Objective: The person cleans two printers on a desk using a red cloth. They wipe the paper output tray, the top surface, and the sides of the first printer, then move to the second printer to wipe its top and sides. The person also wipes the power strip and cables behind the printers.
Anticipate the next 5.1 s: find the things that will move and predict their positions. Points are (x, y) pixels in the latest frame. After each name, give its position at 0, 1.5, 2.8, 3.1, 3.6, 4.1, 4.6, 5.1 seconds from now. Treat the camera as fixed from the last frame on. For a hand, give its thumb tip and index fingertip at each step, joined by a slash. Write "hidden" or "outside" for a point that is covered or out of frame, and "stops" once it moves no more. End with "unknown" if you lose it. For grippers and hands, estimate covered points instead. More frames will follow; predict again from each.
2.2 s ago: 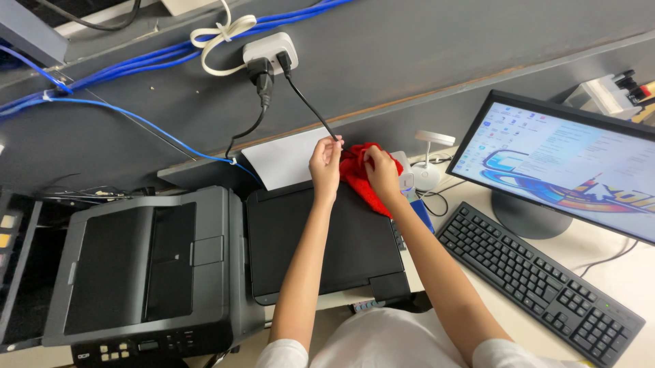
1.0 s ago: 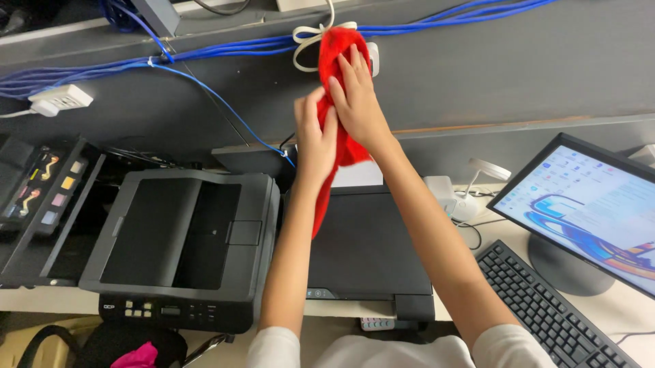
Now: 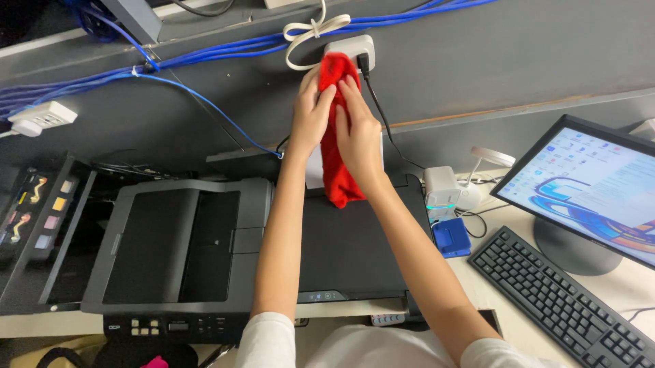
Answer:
red cloth: (337, 133) (338, 147) (350, 162) (351, 194) (350, 157) (350, 149) (352, 147) (365, 179)
left hand: (330, 86)/(329, 64) (324, 81)/(327, 69) (318, 116)/(323, 105) (346, 169)/(354, 161) (333, 126)/(343, 115) (335, 103)/(348, 97) (331, 86)/(336, 83) (352, 142)/(364, 141)
right hand: (340, 109)/(343, 81) (344, 96)/(334, 95) (366, 134)/(361, 115) (338, 163)/(336, 150) (346, 77)/(335, 63) (343, 78)/(333, 69) (351, 79)/(341, 68) (344, 78)/(339, 70)

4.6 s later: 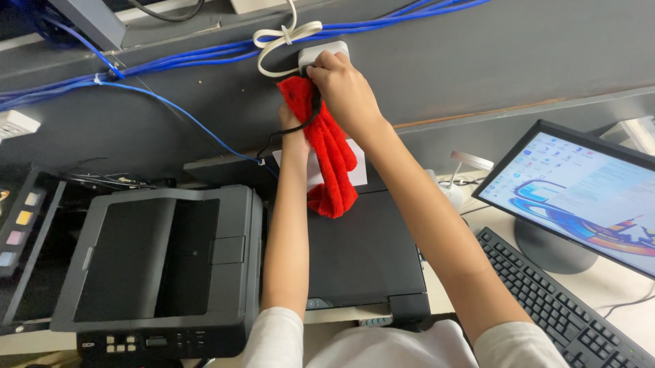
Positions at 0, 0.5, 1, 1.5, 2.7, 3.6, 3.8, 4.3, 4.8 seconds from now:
red cloth: (327, 148) (340, 180) (306, 149) (305, 147) (311, 143) stops
left hand: (303, 88)/(308, 86) (325, 144)/(338, 142) (286, 81)/(283, 75) (298, 91)/(308, 91) (299, 90)/(308, 85) (302, 76)/(317, 83) (299, 82)/(312, 86) (302, 83)/(312, 89) (314, 90)/(319, 98)
right hand: (318, 82)/(308, 71) (311, 80)/(307, 73) (327, 84)/(310, 74) (326, 86)/(312, 74) (327, 85)/(313, 69) (331, 88)/(316, 71) (333, 86)/(318, 70) (331, 87)/(316, 69) (328, 86)/(317, 70)

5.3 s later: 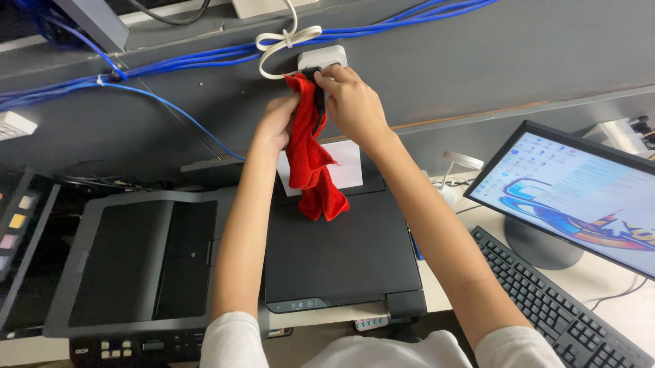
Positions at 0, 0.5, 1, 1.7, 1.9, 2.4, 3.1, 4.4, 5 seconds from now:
red cloth: (309, 149) (311, 151) (311, 151) (318, 170) (315, 187) (307, 196) (267, 177) (347, 151) (332, 203)
left hand: (299, 90)/(310, 94) (303, 98)/(313, 101) (300, 89)/(313, 89) (313, 122)/(318, 120) (310, 148)/(308, 139) (281, 168)/(283, 155) (246, 169)/(234, 143) (322, 133)/(321, 109) (341, 227)/(315, 200)
right hand: (333, 92)/(316, 75) (332, 94)/(317, 75) (332, 98)/(317, 78) (332, 99)/(315, 75) (330, 103)/(313, 77) (317, 149)/(296, 115) (285, 202)/(294, 159) (333, 132)/(337, 114) (330, 198)/(322, 179)

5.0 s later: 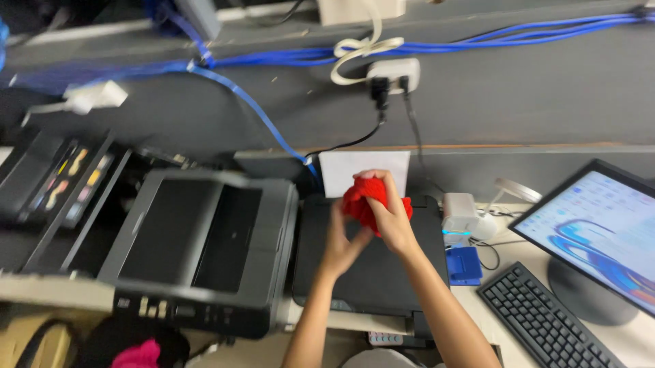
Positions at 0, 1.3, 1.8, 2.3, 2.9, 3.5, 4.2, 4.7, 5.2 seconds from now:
red cloth: (368, 202) (288, 251) (281, 262) (288, 241) (289, 240) (287, 252) (295, 275) (301, 241) (290, 276)
left hand: (371, 227)/(353, 196) (272, 263)/(249, 241) (263, 257)/(247, 238) (271, 258)/(253, 238) (268, 257)/(250, 238) (256, 256)/(256, 252) (251, 254)/(250, 248) (267, 252)/(263, 243) (271, 249)/(265, 238)
right hand: (368, 197)/(365, 178) (252, 206)/(249, 183) (255, 240)/(249, 219) (266, 197)/(265, 184) (261, 197)/(260, 184) (263, 242)/(249, 228) (271, 276)/(258, 261) (278, 205)/(268, 193) (285, 261)/(288, 233)

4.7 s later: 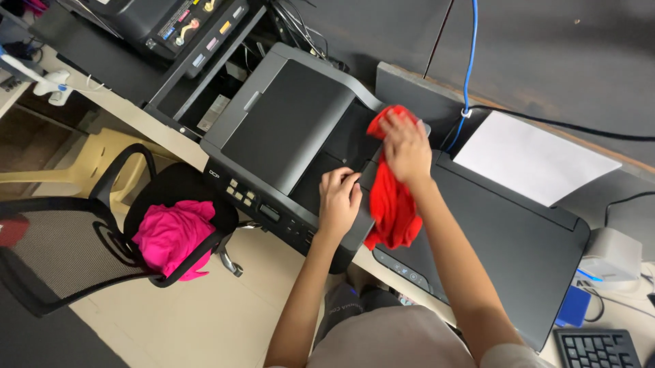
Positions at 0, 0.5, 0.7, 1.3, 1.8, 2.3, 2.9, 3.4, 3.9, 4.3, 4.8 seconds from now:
red cloth: (393, 189) (372, 221) (366, 226) (387, 195) (356, 239) (363, 221) (423, 217) (394, 222) (398, 230) (409, 237) (410, 241)
gray printer paper support flap: (368, 180) (374, 170) (375, 166) (377, 162) (376, 171) (386, 180) (397, 191) (400, 194) (403, 196) (406, 198) (409, 203)
left hand: (357, 185)/(358, 174) (361, 184)/(361, 169) (361, 184)/(361, 169) (365, 187)/(364, 161) (359, 189)/(356, 165) (354, 183)/(355, 164) (384, 219)/(390, 208) (381, 217)/(393, 209) (377, 210)/(395, 204) (389, 212)/(396, 205) (369, 203)/(400, 203)
right hand: (386, 140)/(381, 121) (372, 203)/(391, 176) (372, 201)/(392, 174) (423, 147)/(401, 138) (368, 208)/(394, 188) (358, 194)/(358, 170) (487, 193)/(482, 177) (385, 220)/(377, 194) (395, 218)/(392, 203) (425, 211)/(426, 202) (428, 202)/(424, 193)

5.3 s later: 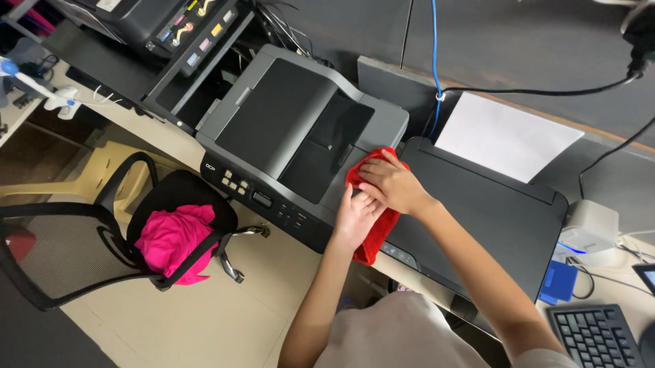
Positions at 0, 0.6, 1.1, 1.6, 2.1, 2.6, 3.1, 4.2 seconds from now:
red cloth: (381, 210) (381, 210) (380, 208) (387, 194) (378, 207) (376, 200) (377, 206) (378, 172)
gray printer paper support flap: hidden hidden hidden hidden hidden hidden (377, 176) (353, 155)
left hand: (347, 183)/(378, 183) (347, 184)/(381, 184) (347, 183)/(382, 183) (349, 185)/(383, 185) (354, 187)/(378, 188) (340, 171)/(339, 158) (342, 176)/(340, 160) (326, 171)/(320, 152)
right hand: (362, 188)/(361, 173) (370, 166)/(370, 157) (361, 174)/(358, 172) (360, 151)/(356, 147) (363, 167)/(357, 164) (357, 157)/(353, 149) (376, 166)/(368, 165) (345, 145)/(336, 128)

